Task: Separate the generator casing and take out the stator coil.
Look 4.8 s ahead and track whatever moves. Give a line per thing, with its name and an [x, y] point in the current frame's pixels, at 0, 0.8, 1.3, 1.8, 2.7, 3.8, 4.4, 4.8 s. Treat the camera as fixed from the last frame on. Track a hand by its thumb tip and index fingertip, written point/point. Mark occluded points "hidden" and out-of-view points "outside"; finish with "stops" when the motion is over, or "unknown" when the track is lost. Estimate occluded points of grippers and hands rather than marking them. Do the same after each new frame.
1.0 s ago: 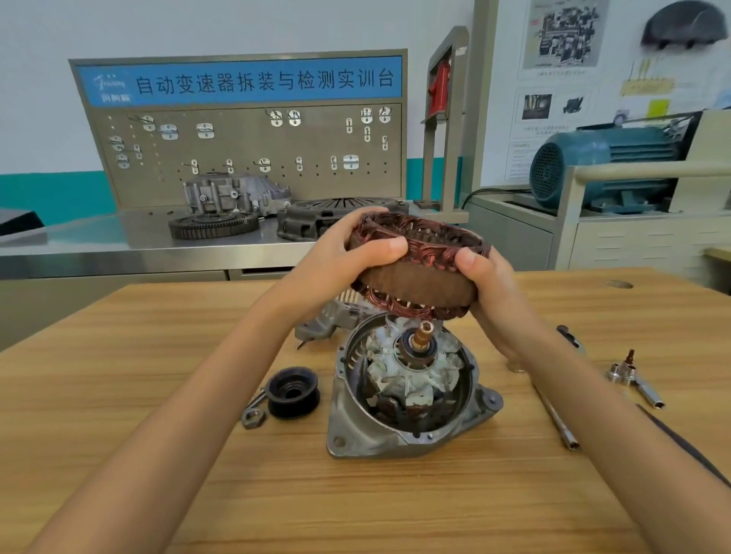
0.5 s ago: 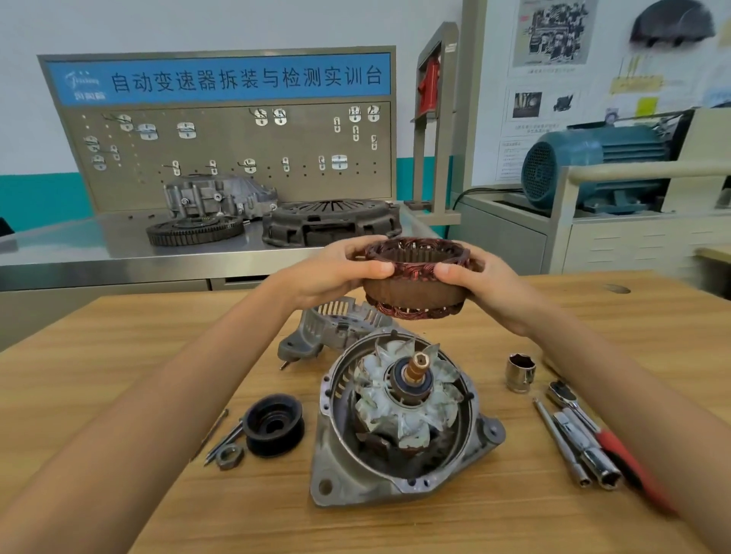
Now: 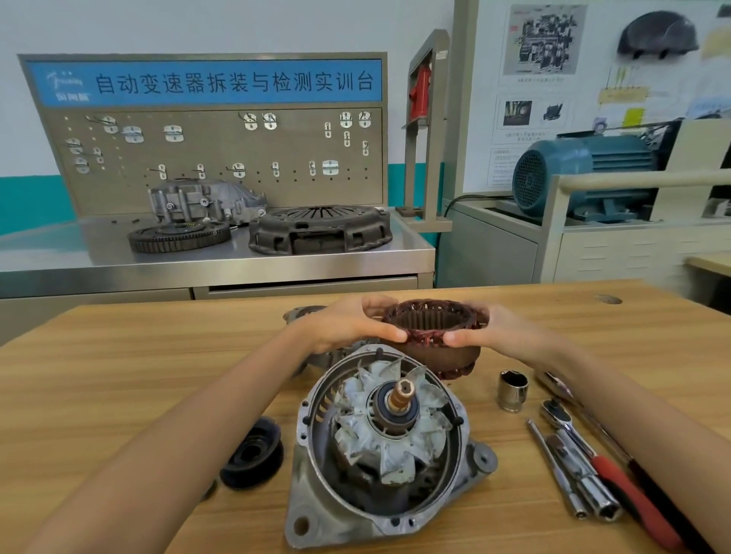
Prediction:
copper-wound stator coil ring: [432, 337] [444, 362] [444, 362] [444, 362] [444, 362] [444, 362] [438, 343] [440, 347]
generator front housing with rotor: [384, 443] [384, 443] [382, 446] [385, 441] [390, 408] [388, 418] stops
slotted gray generator rear cover: [311, 331] [311, 331] [311, 331] [311, 331] [311, 331] [311, 331] [321, 337] [292, 353]
left hand: [403, 342]/[401, 306] [385, 450]/[403, 341] [380, 474]/[383, 348] [376, 442]/[377, 352] [376, 448]/[327, 342] [324, 458]/[329, 363] [330, 360]/[349, 348] [288, 394]/[311, 360]
right hand: [441, 337]/[435, 313] [435, 426]/[412, 338] [396, 492]/[386, 359] [395, 454]/[379, 373] [398, 483]/[449, 351] [452, 470]/[443, 385] [425, 367]/[408, 358] [419, 375]/[412, 365]

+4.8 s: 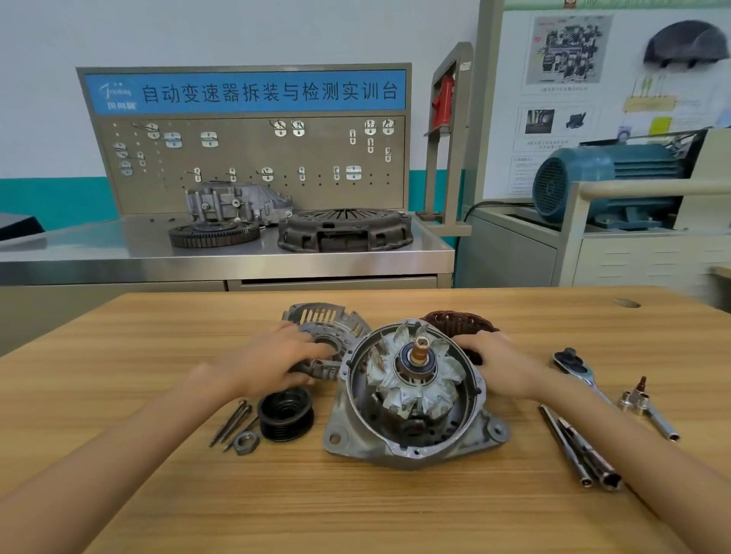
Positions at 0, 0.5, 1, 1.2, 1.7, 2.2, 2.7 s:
generator front housing with rotor: [412, 393] [412, 393] [412, 393] [412, 392] [419, 426] [412, 427] [413, 427]
slotted gray generator rear cover: [323, 335] [318, 336] [308, 343] stops
left hand: [319, 372]/[340, 343] [329, 362]/[339, 359] [344, 323]/[353, 302] [365, 340]/[367, 320] [352, 370]/[378, 362] [315, 422]/[314, 383] [324, 411]/[325, 358]
right hand: [439, 359]/[432, 350] [446, 357]/[436, 345] [468, 314]/[457, 302] [450, 335]/[434, 319] [470, 351]/[437, 343] [464, 383]/[448, 360] [467, 379]/[446, 370]

